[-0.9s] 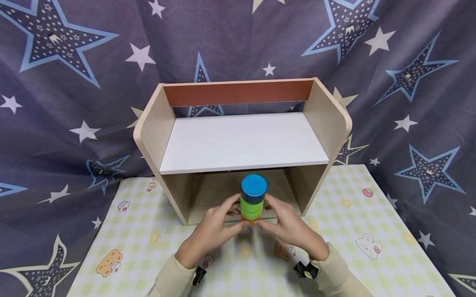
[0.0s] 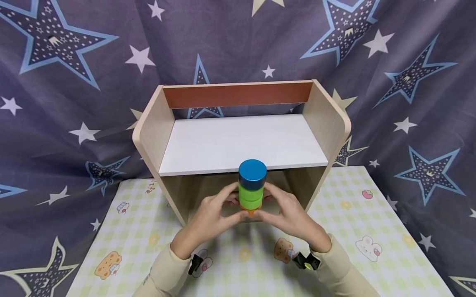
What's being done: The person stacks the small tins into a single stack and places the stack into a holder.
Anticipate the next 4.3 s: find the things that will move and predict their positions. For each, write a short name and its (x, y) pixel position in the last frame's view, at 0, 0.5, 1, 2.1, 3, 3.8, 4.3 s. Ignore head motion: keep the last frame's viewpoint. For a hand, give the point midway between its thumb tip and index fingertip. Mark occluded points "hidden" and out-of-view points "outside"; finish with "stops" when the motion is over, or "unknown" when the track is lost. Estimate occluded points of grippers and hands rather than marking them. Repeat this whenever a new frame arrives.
stack of blue, green and orange tins: (251, 187) (252, 179) (253, 172) (250, 153) (249, 138) (248, 131) (248, 129)
left hand: (239, 198) (239, 191) (239, 185) (236, 169) (235, 156) (234, 147) (232, 147)
right hand: (248, 197) (249, 191) (250, 185) (248, 169) (248, 156) (248, 148) (250, 147)

